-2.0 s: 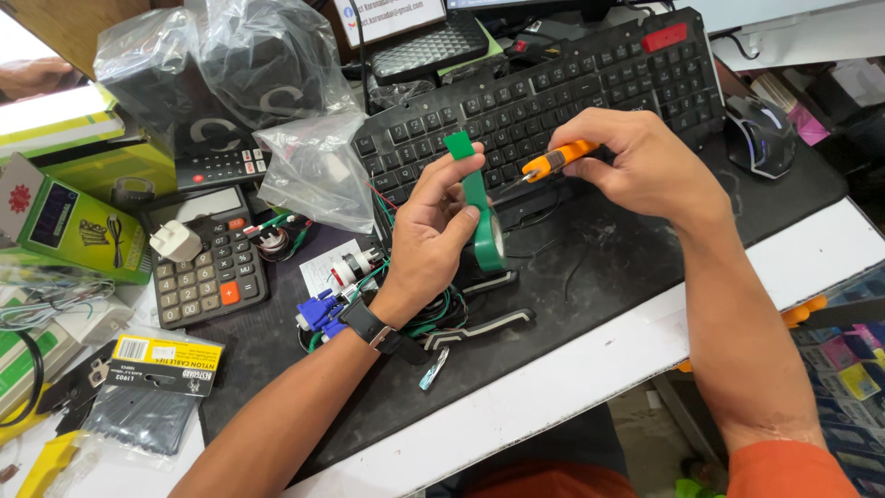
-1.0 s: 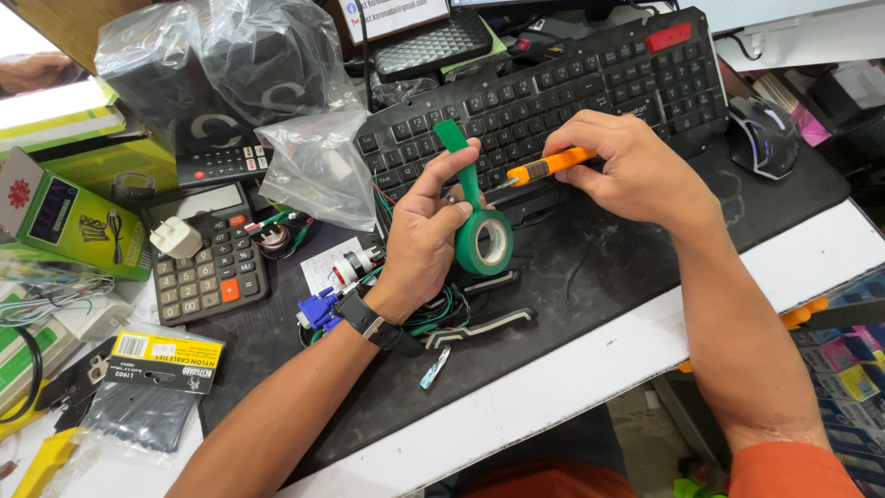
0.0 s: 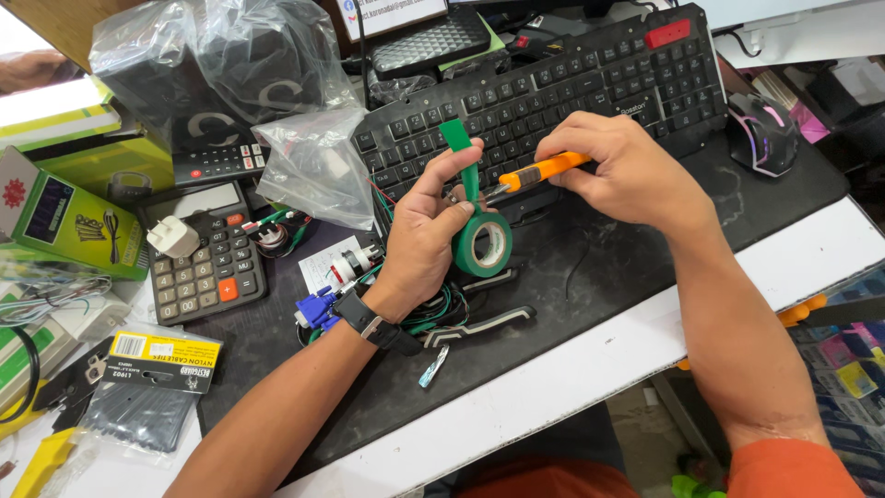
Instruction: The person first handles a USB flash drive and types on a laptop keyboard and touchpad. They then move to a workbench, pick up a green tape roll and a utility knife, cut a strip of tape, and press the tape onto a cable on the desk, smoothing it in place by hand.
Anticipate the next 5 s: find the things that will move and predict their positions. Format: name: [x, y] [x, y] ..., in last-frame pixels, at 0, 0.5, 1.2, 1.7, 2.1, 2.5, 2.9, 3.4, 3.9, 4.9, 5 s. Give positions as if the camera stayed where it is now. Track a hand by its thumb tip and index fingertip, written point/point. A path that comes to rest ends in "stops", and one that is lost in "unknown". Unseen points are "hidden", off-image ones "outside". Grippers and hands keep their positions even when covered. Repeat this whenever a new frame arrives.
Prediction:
green tape roll: [484, 245] [484, 247] [502, 242] [522, 240] [521, 241] [518, 236] [512, 245] [543, 232] [548, 255] stops
orange utility knife: [542, 170] [538, 170] [607, 200] [570, 230] stops
strip of green tape: hidden hidden [503, 173] [525, 185] [532, 195] [573, 200] [510, 104] [504, 126] [508, 150] [533, 97] [536, 89]
left hand: [471, 210]/[479, 151] [476, 212]/[483, 150] [487, 218]/[484, 144] [502, 237]/[493, 151] [507, 245]/[500, 155] [494, 226]/[467, 141] [498, 227]/[489, 163] [494, 213]/[485, 161] [478, 185]/[470, 148] [350, 195]/[339, 185] [361, 192]/[361, 174]
right hand: [554, 177]/[542, 159] [556, 179]/[540, 159] [631, 207]/[598, 181] [598, 202]/[594, 184] [548, 210]/[537, 186] [581, 193]/[572, 188] [535, 231]/[537, 95] [543, 226]/[523, 115] [536, 208]/[518, 130] [533, 165]/[556, 92] [532, 165]/[561, 89]

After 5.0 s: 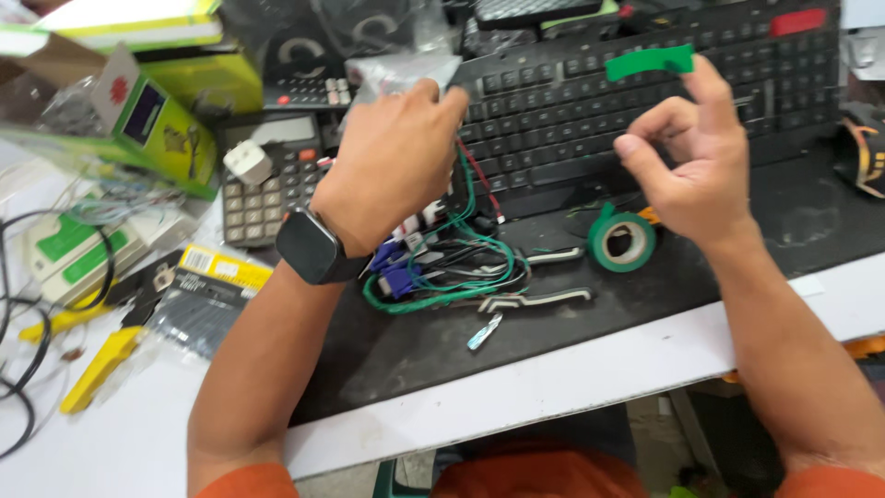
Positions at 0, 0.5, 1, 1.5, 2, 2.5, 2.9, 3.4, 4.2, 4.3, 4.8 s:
strip of green tape: [650, 61] [648, 60] [650, 57] [610, 73] [625, 101] [611, 123] [608, 132] [602, 141] [599, 150] [599, 147] [589, 113]
green cable with red and black leads: [469, 173] [472, 177] [501, 155] [569, 164] [570, 167] [575, 178] [575, 184] [569, 183] [565, 189] [566, 193] [576, 188]
left hand: [443, 145]/[446, 126] [447, 149]/[468, 138] [475, 137]/[486, 123] [543, 163]/[557, 146] [550, 154]/[560, 160] [565, 170]/[566, 182] [560, 173]/[589, 150] [543, 182]/[567, 155] [534, 181]/[549, 171] [530, 195]/[544, 181] [559, 193]/[568, 180]
right hand: [623, 144]/[679, 64] [622, 145]/[681, 59] [617, 155]/[680, 51] [599, 190]/[628, 65] [632, 168]/[639, 89] [631, 185]/[633, 106] [629, 185]/[625, 119] [625, 188]/[616, 126] [623, 198]/[614, 131] [619, 194]/[614, 127] [586, 198]/[602, 101]

